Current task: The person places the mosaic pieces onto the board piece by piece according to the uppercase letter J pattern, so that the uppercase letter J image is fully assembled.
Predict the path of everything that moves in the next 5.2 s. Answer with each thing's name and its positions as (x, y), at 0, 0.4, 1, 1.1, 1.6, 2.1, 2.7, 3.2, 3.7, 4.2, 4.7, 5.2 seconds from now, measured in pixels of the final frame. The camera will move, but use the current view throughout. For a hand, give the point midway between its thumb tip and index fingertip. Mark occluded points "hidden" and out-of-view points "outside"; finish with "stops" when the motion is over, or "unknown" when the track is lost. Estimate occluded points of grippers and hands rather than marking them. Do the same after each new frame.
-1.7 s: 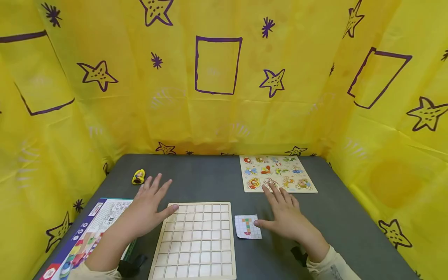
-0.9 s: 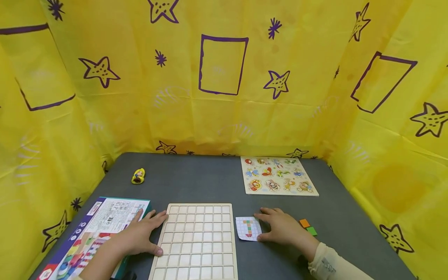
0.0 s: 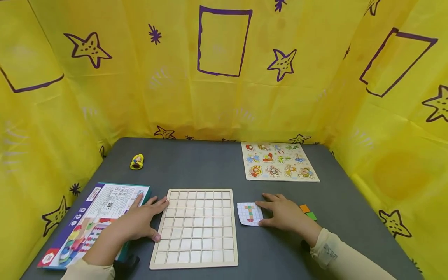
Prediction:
wooden grid board: (197, 226) (202, 227) (219, 224) (221, 224) (225, 223) stops
paper J pattern card: (250, 214) (257, 215) (268, 214) (269, 215) (271, 214) stops
left hand: (162, 224) (168, 221) (185, 219) (186, 219) (191, 218) stops
right hand: (255, 216) (262, 216) (274, 216) (275, 216) (278, 214) (288, 207) (312, 205) (308, 207) (305, 206) (306, 208) (304, 207) (302, 205)

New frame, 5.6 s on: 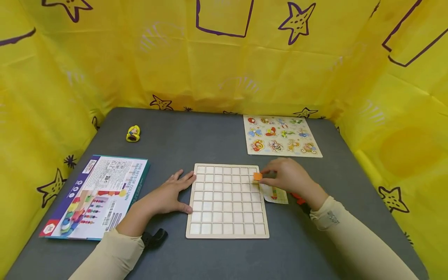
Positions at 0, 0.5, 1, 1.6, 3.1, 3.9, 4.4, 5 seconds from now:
orange square tile: (258, 177) (220, 178) stops
green square tile: hidden (315, 189) (315, 189) hidden (297, 182) (230, 177) stops
right hand: (259, 180) (219, 180) (217, 181) (237, 168) (299, 186) (230, 180) (227, 180) (231, 175)

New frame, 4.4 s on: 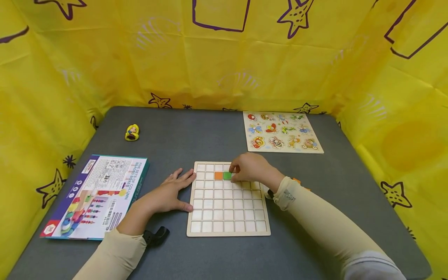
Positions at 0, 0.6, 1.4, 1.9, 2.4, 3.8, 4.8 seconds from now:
orange square tile: (313, 204) (313, 204) (313, 204) (313, 204) (313, 204) (299, 191) (237, 175)
right hand: (227, 178) (231, 173) (312, 186) (307, 189) (316, 198) (301, 194) (237, 178)

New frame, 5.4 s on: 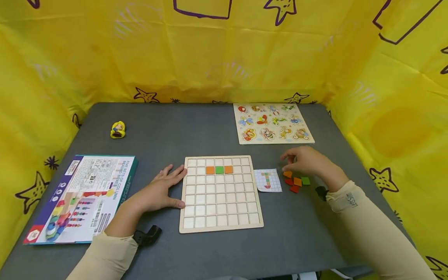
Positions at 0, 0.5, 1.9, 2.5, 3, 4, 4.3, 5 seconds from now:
orange square tile: (288, 173) (288, 173) (286, 169) (286, 169) (289, 169) (221, 179) stops
right hand: (280, 166) (291, 176) (289, 173) (289, 172) (292, 174) (223, 180) (221, 180) (227, 177)

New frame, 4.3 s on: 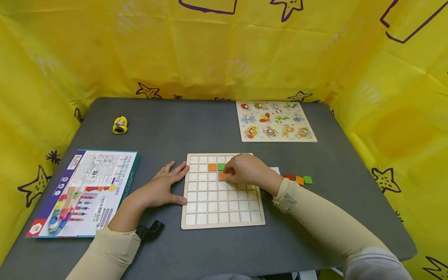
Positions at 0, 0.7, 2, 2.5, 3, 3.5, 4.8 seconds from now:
green square tile: (308, 180) (308, 180) (308, 179) (291, 174) (226, 183) (223, 184) (222, 185)
right hand: (224, 178) (230, 175) (312, 182) (294, 179) (229, 186) (225, 188) (307, 184)

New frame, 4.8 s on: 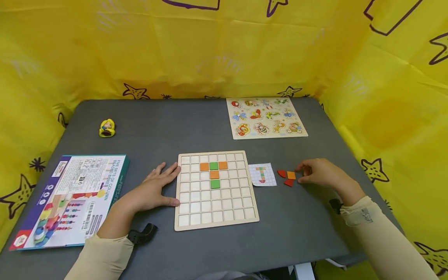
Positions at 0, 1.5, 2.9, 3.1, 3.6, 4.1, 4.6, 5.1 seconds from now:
orange square tile: (291, 175) (216, 195) stops
right hand: (299, 179) (221, 197) (282, 176) (287, 175) (284, 177) stops

